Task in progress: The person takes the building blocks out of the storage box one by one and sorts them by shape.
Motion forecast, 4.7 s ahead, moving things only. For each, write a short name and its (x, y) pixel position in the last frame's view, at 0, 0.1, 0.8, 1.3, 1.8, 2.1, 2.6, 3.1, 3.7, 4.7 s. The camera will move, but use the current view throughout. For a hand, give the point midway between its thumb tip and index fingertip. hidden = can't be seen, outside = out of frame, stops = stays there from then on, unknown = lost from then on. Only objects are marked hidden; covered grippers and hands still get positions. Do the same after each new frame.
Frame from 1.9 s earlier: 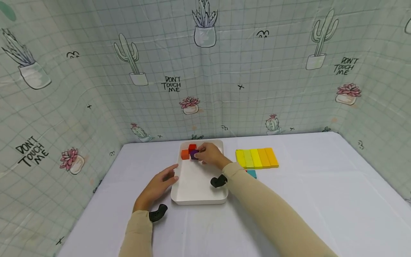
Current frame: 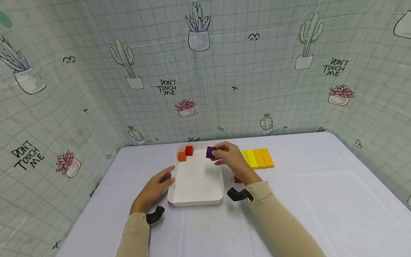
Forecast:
purple cube: (211, 152) (213, 152) (222, 157) (232, 160) (241, 160) (246, 159) (254, 164) (257, 167) (256, 172) (256, 176)
right hand: (215, 149) (216, 149) (226, 154) (234, 155) (244, 157) (249, 157) (256, 162) (259, 164) (258, 169) (257, 173)

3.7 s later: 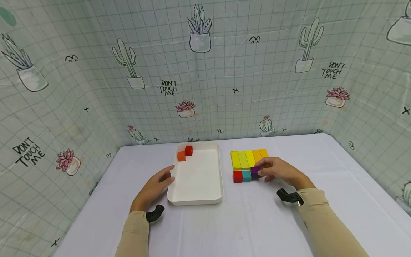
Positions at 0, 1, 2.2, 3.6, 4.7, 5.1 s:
right hand: (257, 169) (256, 174) (257, 170) (213, 148) (193, 153) (190, 153)

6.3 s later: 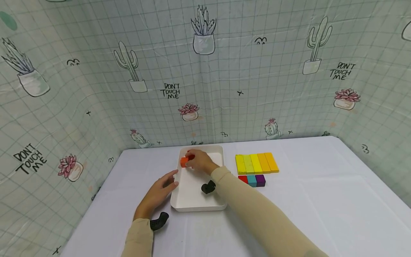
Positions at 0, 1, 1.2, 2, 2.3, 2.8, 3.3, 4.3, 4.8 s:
orange cube: (184, 162) (192, 161) (195, 159) (199, 158) (202, 160) (207, 160) (212, 161) (227, 159) (236, 160)
right hand: (188, 160) (196, 159) (198, 156) (201, 155) (205, 156) (210, 156) (215, 157) (230, 155) (239, 156)

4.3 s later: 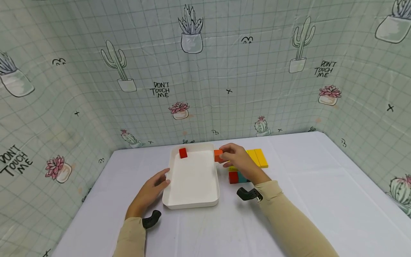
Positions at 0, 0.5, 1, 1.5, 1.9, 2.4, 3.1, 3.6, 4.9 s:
orange cube: (218, 156) (227, 156) (231, 154) (239, 157) (247, 159) (255, 163) (259, 171) (258, 174) (258, 175)
right hand: (221, 152) (229, 153) (234, 151) (242, 153) (249, 156) (256, 160) (261, 168) (260, 170) (260, 172)

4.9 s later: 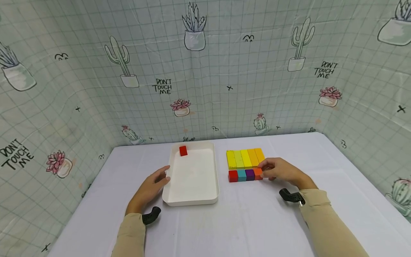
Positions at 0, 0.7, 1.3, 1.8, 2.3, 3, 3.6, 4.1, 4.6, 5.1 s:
right hand: (260, 171) (260, 166) (262, 162) (262, 157) (258, 157) (247, 155) (233, 152) (219, 151) (208, 149) (200, 146)

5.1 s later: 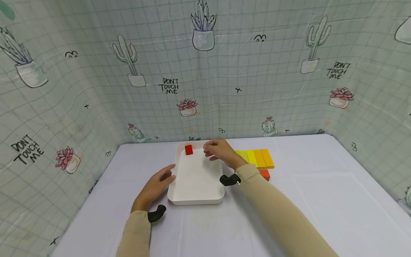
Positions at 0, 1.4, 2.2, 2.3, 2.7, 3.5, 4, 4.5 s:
right hand: (206, 147) (194, 148) (189, 150) (189, 150) (192, 150) (193, 148) (195, 147) (197, 146)

